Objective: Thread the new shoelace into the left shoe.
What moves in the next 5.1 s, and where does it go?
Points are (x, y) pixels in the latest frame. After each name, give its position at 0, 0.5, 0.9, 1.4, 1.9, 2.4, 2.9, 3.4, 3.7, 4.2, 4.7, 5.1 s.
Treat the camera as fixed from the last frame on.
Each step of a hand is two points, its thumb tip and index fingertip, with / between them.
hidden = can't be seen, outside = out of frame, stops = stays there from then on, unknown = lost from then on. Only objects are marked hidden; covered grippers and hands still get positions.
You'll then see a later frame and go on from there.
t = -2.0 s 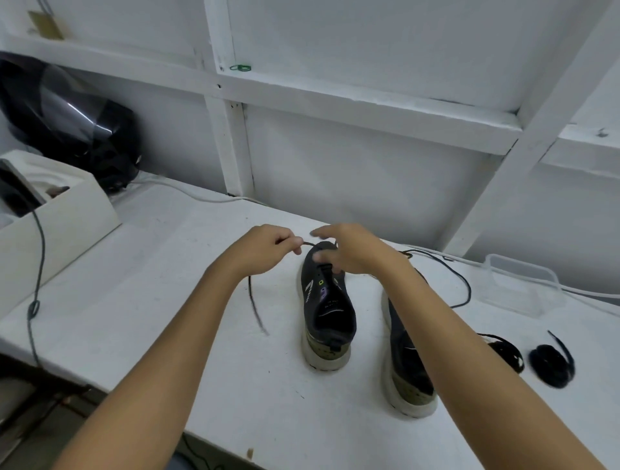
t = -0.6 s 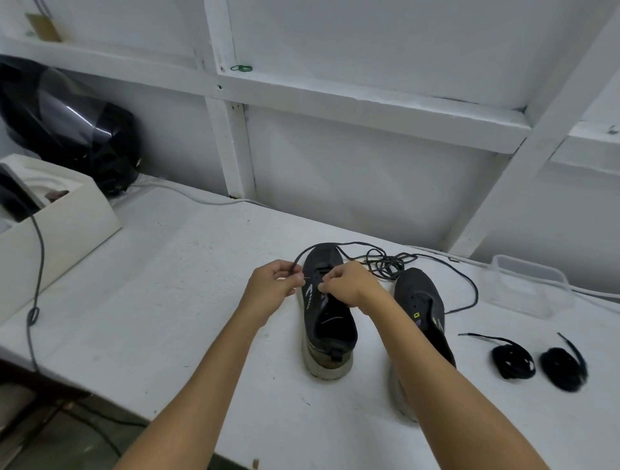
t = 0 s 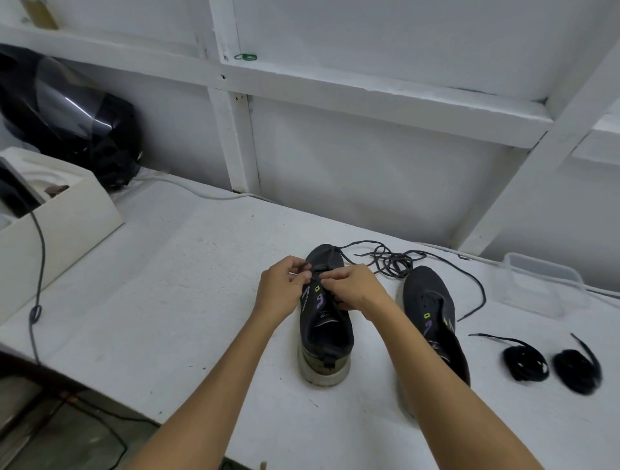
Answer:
black sneaker with grey sole: (325, 318) (321, 319) (321, 320) (328, 324) (332, 320) (329, 320) (327, 318) (328, 319) (330, 321) (333, 322) (332, 321) (337, 319)
loose black shoelace: (334, 250) (337, 251) (337, 256) (349, 259) (351, 278) (344, 277) (342, 278) (334, 274) (345, 274) (351, 278) (371, 232) (330, 220)
left hand: (307, 273)/(309, 269) (311, 277)/(310, 274) (314, 279)/(310, 273) (344, 290)/(334, 292) (345, 303)/(330, 295) (341, 301)/(322, 285) (318, 264)/(321, 270) (318, 271)/(317, 273) (343, 302)/(335, 287) (337, 298)/(333, 292) (340, 293)/(332, 279) (311, 225)/(314, 235)
right hand: (324, 280)/(317, 277) (320, 284)/(315, 284) (340, 272)/(336, 277) (368, 249)/(361, 253) (353, 290)/(356, 296) (347, 274)/(364, 273) (348, 284)/(352, 290) (351, 281)/(354, 291) (356, 251)/(349, 260) (364, 289)/(370, 299) (394, 216)/(386, 224) (360, 217)/(356, 221)

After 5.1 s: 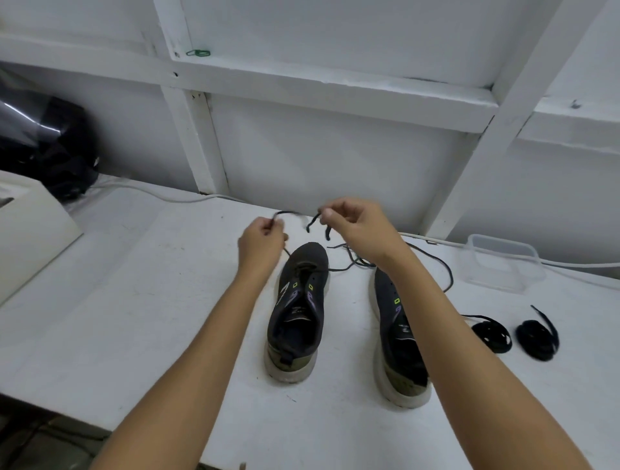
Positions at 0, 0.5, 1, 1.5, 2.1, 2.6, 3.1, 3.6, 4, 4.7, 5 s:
loose black shoelace: (295, 214) (277, 273) (241, 281) (328, 209) (314, 227) (342, 236) (366, 237) (347, 222) (326, 256) (317, 266) (316, 266)
left hand: (278, 221)/(282, 231) (214, 284)/(205, 266) (320, 262)/(317, 263) (323, 239)/(326, 217) (282, 217)/(288, 226) (327, 241)/(334, 215) (351, 250)/(350, 251) (369, 296)/(379, 280) (292, 270)/(297, 269) (303, 277)/(307, 270) (304, 278)/(309, 270)
right hand: (323, 209)/(319, 214) (337, 268)/(329, 263) (331, 255)/(339, 258) (344, 228)/(350, 237) (356, 231)/(361, 251) (365, 221)/(370, 242) (387, 210)/(376, 215) (355, 221)/(352, 232) (345, 244)/(340, 249) (324, 270)/(321, 274) (323, 269)/(324, 268)

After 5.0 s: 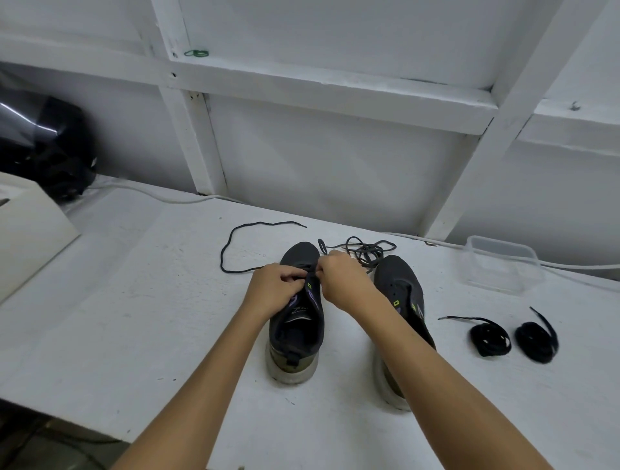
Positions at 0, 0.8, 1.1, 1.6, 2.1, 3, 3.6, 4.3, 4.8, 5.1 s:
loose black shoelace: (315, 267) (314, 267) (310, 267) (297, 269) (285, 274) (288, 270) (278, 263) (292, 227) (301, 233) (299, 234)
left hand: (302, 280)/(307, 272) (302, 276)/(308, 271) (301, 276)/(305, 277) (280, 256)/(284, 262) (269, 249)/(278, 256) (295, 278)/(291, 284) (300, 268)/(296, 276) (294, 214)/(296, 227) (274, 245)/(275, 243) (277, 253)/(264, 257)
right hand: (322, 270)/(323, 270) (317, 274)/(318, 275) (310, 277)/(313, 282) (283, 291)/(300, 302) (290, 305)/(308, 307) (295, 302)/(312, 308) (296, 301)/(314, 307) (291, 279)/(316, 254) (327, 220)/(317, 230) (330, 219)/(319, 228)

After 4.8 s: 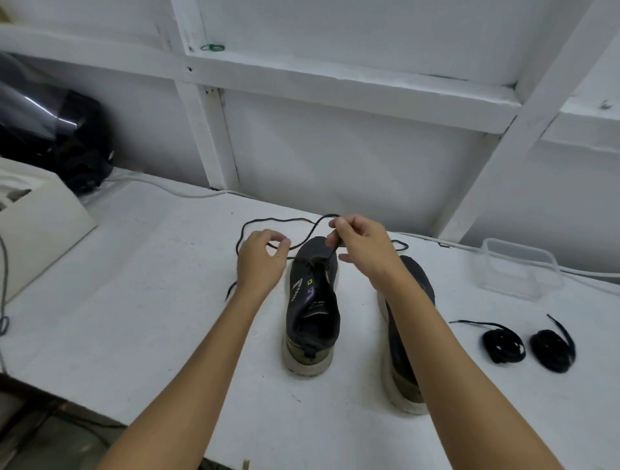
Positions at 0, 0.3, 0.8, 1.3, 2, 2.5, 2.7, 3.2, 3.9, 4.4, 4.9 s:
loose black shoelace: (312, 231) (310, 232) (318, 229) (315, 216) (304, 259) (301, 257) (300, 261) (302, 247) (299, 242) (298, 250) (317, 241)
left hand: (285, 241)/(285, 240) (287, 250)/(274, 253) (305, 235)/(307, 241) (303, 230)/(300, 252) (294, 258)/(286, 274) (282, 245)/(277, 258) (269, 247)/(264, 259) (298, 240)/(295, 256) (293, 242)/(293, 259) (289, 245)/(293, 259) (278, 274)/(290, 269)
right hand: (339, 218)/(329, 228) (342, 218)/(331, 226) (339, 223)/(330, 235) (323, 236)/(321, 250) (396, 252)/(417, 240) (330, 259)/(326, 261) (340, 276)/(345, 284) (310, 245)/(309, 248) (307, 256)/(299, 235) (311, 255)/(303, 234) (343, 230)/(341, 232)

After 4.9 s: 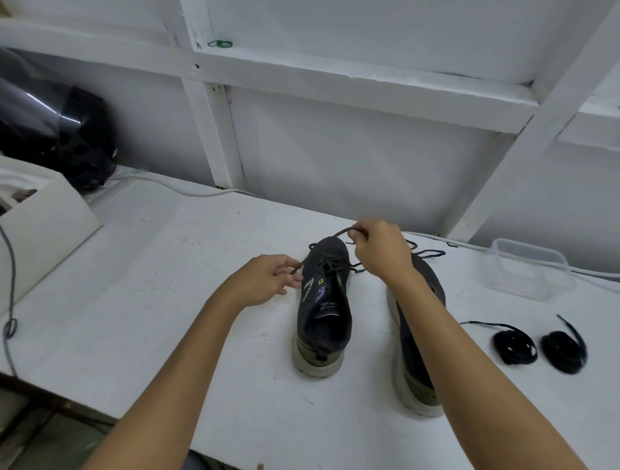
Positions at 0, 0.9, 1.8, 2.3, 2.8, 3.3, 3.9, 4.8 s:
loose black shoelace: (327, 242) (307, 245) (319, 258) (326, 261) (333, 267) (361, 256) (362, 230) (349, 260)
left hand: (288, 275)/(300, 270) (310, 273)/(312, 269) (317, 283)/(320, 271) (340, 298)/(323, 292) (337, 297)/(325, 276) (336, 297)/(327, 291) stops
right hand: (354, 231)/(351, 233) (335, 276)/(319, 276) (339, 269)/(333, 273) (346, 256)/(341, 262) (344, 269)/(349, 277) (371, 216)/(377, 234) (379, 213)/(376, 222) (344, 243)/(350, 266)

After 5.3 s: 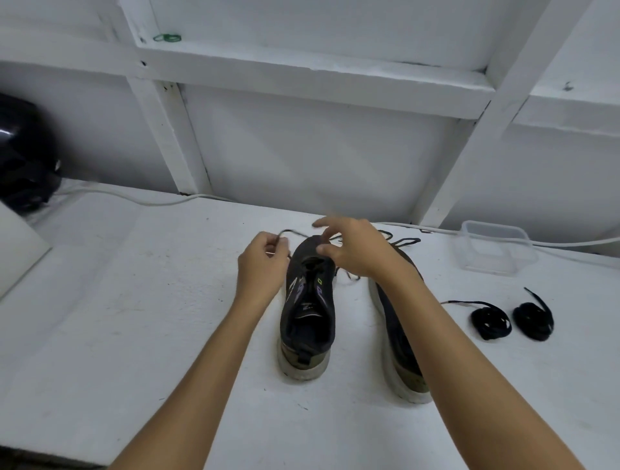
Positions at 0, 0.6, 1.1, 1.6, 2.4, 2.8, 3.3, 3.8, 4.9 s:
loose black shoelace: (294, 234) (292, 258) (318, 250) (331, 231) (324, 240) (308, 234) (312, 207) (334, 265) (343, 266)
left hand: (282, 238)/(284, 245) (275, 252)/(280, 245) (283, 256)/(286, 241) (326, 246)/(329, 225) (318, 245)/(325, 234) (261, 226)/(263, 231) (312, 266)/(310, 273) (312, 275)/(317, 276) (310, 275)/(314, 277)
right hand: (318, 245)/(313, 227) (327, 255)/(334, 259) (356, 241)/(363, 255) (339, 241)/(345, 255) (330, 243)/(333, 256) (363, 250)/(356, 258) (345, 255)/(343, 255) (324, 273)/(322, 270) (379, 242)/(368, 234)

